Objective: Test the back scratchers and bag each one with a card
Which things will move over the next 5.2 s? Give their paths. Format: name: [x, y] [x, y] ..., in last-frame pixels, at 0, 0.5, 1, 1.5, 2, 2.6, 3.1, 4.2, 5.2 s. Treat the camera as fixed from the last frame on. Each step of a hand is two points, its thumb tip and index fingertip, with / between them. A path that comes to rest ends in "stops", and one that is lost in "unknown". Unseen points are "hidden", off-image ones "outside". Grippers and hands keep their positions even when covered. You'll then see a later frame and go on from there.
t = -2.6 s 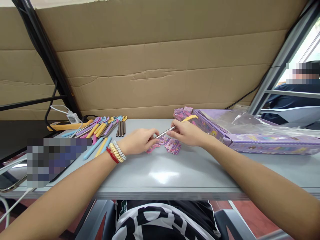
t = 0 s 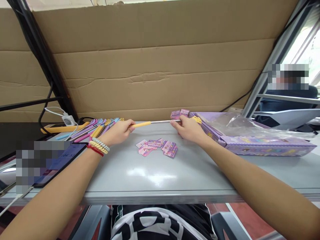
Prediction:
yellow-clawed telescopic back scratcher: [176, 121] [177, 123] [173, 121] [172, 123] [171, 124] [170, 125] [159, 122] [171, 132] [171, 135]
yellow handle sleeve: [140, 125] [143, 131] [143, 127] [143, 128] [143, 129] [144, 131] [136, 125] [150, 139] [150, 142]
left hand: [133, 128]/[135, 129] [139, 130]/[138, 133] [139, 126]/[137, 132] [142, 127]/[136, 134] [141, 130]/[138, 135] [142, 131]/[140, 138] [136, 124]/[125, 132] [148, 143]/[154, 138] [149, 147]/[158, 141]
right hand: [172, 121]/[178, 125] [171, 122]/[177, 126] [172, 120]/[179, 126] [173, 120]/[180, 126] [171, 120]/[179, 127] [171, 122]/[178, 128] [170, 129]/[166, 121] [187, 115]/[194, 123] [183, 122]/[186, 132]

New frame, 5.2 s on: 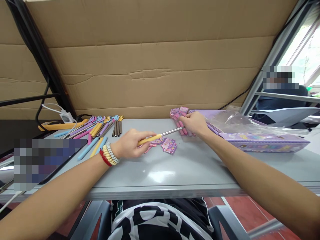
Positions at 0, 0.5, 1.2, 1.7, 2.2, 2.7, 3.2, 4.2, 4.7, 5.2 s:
yellow-clawed telescopic back scratcher: [170, 132] [172, 131] [172, 135] [171, 135] [170, 136] [171, 134] [169, 131] [156, 128] [155, 131] [151, 130]
yellow handle sleeve: [150, 139] [156, 138] [157, 141] [157, 141] [157, 141] [160, 139] [158, 135] [146, 128] [144, 133] [142, 132]
left hand: [149, 144]/[158, 138] [154, 142]/[163, 138] [152, 147]/[161, 149] [150, 149]/[158, 152] [150, 148]/[157, 151] [152, 146]/[157, 149] [153, 141]/[161, 139] [149, 131]/[149, 132] [147, 134]/[151, 133] [144, 134]/[146, 135]
right hand: [182, 119]/[186, 129] [184, 117]/[191, 121] [179, 122]/[182, 127] [176, 123]/[185, 127] [175, 123]/[183, 127] [176, 122]/[183, 127] [176, 121]/[182, 125] [168, 131]/[168, 127] [167, 134]/[167, 120] [165, 135]/[174, 134]

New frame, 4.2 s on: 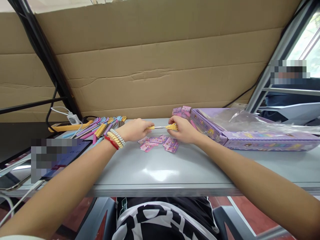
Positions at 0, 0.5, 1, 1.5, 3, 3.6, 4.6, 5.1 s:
yellow-clawed telescopic back scratcher: [158, 127] [156, 131] [153, 130] [152, 131] [182, 96] [176, 102] [156, 114] [180, 95]
left hand: [150, 131]/[151, 131] [149, 134]/[153, 132] [146, 133]/[148, 135] [147, 134]/[147, 137] [117, 109]/[118, 111] [115, 113]/[114, 118] [139, 119]/[137, 121] [113, 106]/[115, 108]
right hand: [169, 130]/[170, 126] [168, 133]/[168, 120] [167, 134]/[176, 133] [166, 146]/[176, 141] [281, 69]/[267, 84] [259, 80]/[254, 89] [179, 104]/[181, 111] [278, 70]/[267, 84]

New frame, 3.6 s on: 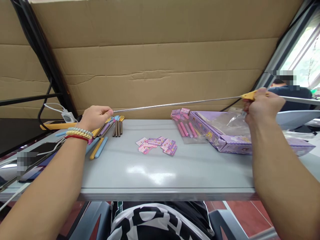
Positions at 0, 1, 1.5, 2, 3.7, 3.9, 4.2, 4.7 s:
yellow-clawed telescopic back scratcher: [176, 104] [156, 115] [181, 97] [171, 102] [175, 103] [156, 113] [155, 123] [166, 119]
left hand: [113, 112]/[112, 117] [138, 119]/[136, 122] [112, 105]/[113, 108] [108, 108]/[107, 111] [111, 108]/[110, 112] [139, 119]/[130, 117] [153, 129]/[149, 126] [147, 127]/[143, 130]
right hand: [258, 86]/[253, 94] [180, 106]/[181, 113] [276, 77]/[265, 90] [245, 83]/[240, 91] [263, 83]/[247, 91] [192, 98]/[189, 104] [161, 120]/[162, 118] [178, 113]/[181, 110]

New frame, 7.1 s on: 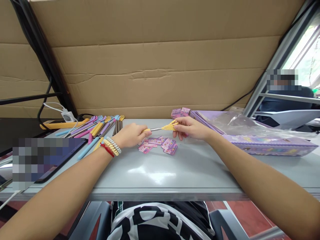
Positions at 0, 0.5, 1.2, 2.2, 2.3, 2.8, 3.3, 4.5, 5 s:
yellow-clawed telescopic back scratcher: [155, 129] [156, 130] [159, 131] [156, 132] [157, 131] [155, 131] [144, 122] [169, 124] [181, 111]
yellow handle sleeve: [145, 131] [143, 129] [147, 132] [145, 132] [145, 132] [145, 132] hidden [156, 128] [170, 129]
left hand: [151, 132]/[145, 137] [148, 131]/[142, 135] [153, 133]/[142, 139] [148, 134]/[145, 135] [148, 133]/[144, 136] [148, 133]/[140, 138] [142, 123]/[134, 132] [156, 130]/[157, 132] [154, 135]/[154, 131]
right hand: [172, 129]/[171, 131] [172, 134]/[176, 135] [168, 128]/[177, 128] [175, 133]/[170, 128] [174, 134]/[169, 128] [173, 132]/[172, 132] [168, 128]/[172, 119] [163, 131]/[161, 134] [172, 113]/[170, 121]

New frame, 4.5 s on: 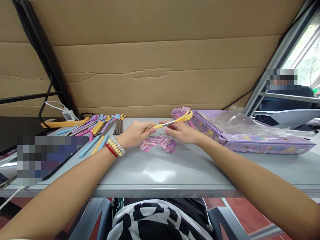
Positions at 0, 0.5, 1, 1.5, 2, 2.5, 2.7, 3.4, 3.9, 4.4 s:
yellow-clawed telescopic back scratcher: [169, 123] [181, 110] [172, 117] [170, 124] [173, 125] [174, 128] [174, 129] [175, 129] [169, 132] [168, 129]
yellow handle sleeve: [156, 127] [170, 128] hidden hidden hidden hidden hidden hidden [174, 133] [178, 129]
left hand: [156, 129]/[157, 131] [154, 134]/[155, 129] [156, 143]/[153, 139] [153, 140]/[152, 136] [148, 137]/[147, 137] [148, 138]/[146, 137] [148, 138]/[146, 138] [148, 139]/[146, 139] [158, 136]/[158, 131] [155, 130]/[157, 128]
right hand: [163, 130]/[162, 132] [172, 112]/[170, 120] [170, 119]/[172, 124] [169, 123]/[179, 130] [171, 127]/[172, 131] [171, 130]/[175, 135] [171, 130]/[175, 135] [169, 131]/[175, 136] [165, 135]/[166, 139] [170, 132]/[179, 134]

